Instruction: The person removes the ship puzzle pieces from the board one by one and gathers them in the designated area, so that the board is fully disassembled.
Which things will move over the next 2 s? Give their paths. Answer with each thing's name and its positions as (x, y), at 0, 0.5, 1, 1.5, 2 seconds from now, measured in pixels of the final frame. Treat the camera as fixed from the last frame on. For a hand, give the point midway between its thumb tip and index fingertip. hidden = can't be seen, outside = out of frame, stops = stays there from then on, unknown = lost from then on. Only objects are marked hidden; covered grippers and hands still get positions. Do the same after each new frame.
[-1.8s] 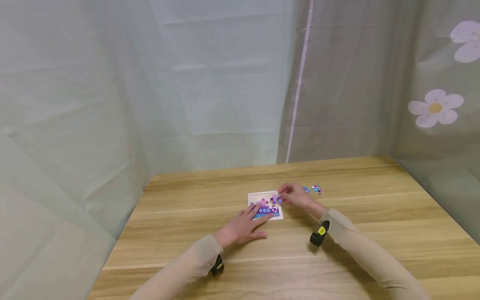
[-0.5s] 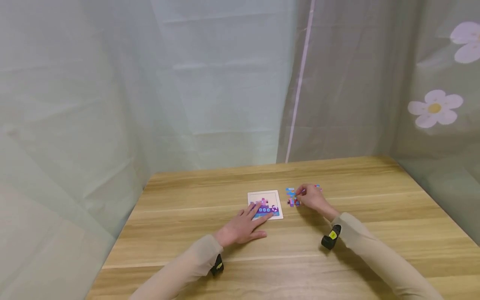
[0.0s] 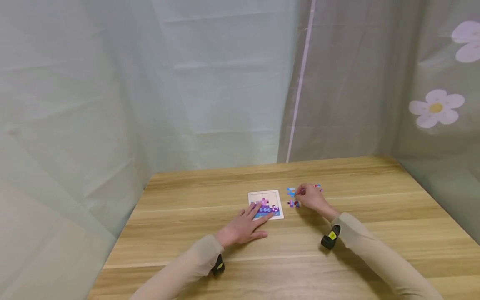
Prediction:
right hand: (289, 197) (281, 195) (282, 200) (278, 200) (266, 202)

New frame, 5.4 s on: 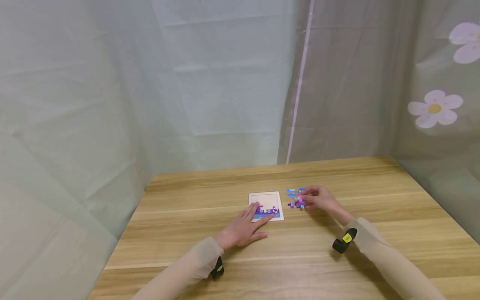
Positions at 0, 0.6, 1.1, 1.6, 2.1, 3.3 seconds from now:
right hand: (293, 197) (301, 198) (303, 200) (292, 197) (283, 198) (267, 204)

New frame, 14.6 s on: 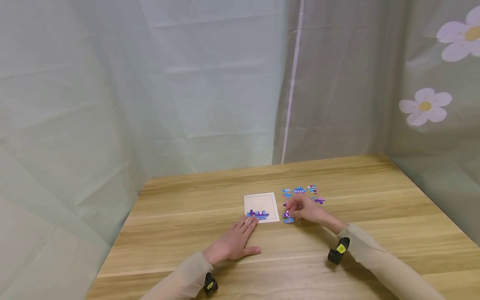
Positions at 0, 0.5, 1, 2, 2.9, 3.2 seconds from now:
right hand: (281, 213) (286, 214) (286, 213) (280, 212) (261, 215) unknown

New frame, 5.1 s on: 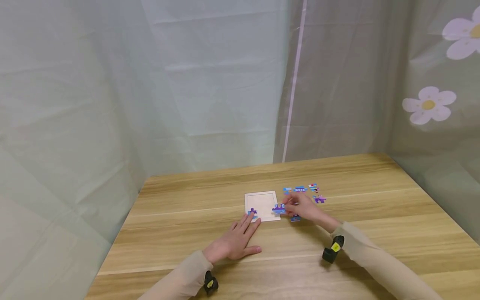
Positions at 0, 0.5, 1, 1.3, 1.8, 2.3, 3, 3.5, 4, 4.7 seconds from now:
porthole hull puzzle piece: (279, 210) (287, 210) (294, 213) (298, 213) (304, 212) (307, 213) (307, 213) (307, 214) (307, 214) hidden
right hand: (276, 207) (283, 208) (291, 210) (294, 210) (301, 209) (304, 210) (304, 211) (303, 212) (297, 205) (275, 210)

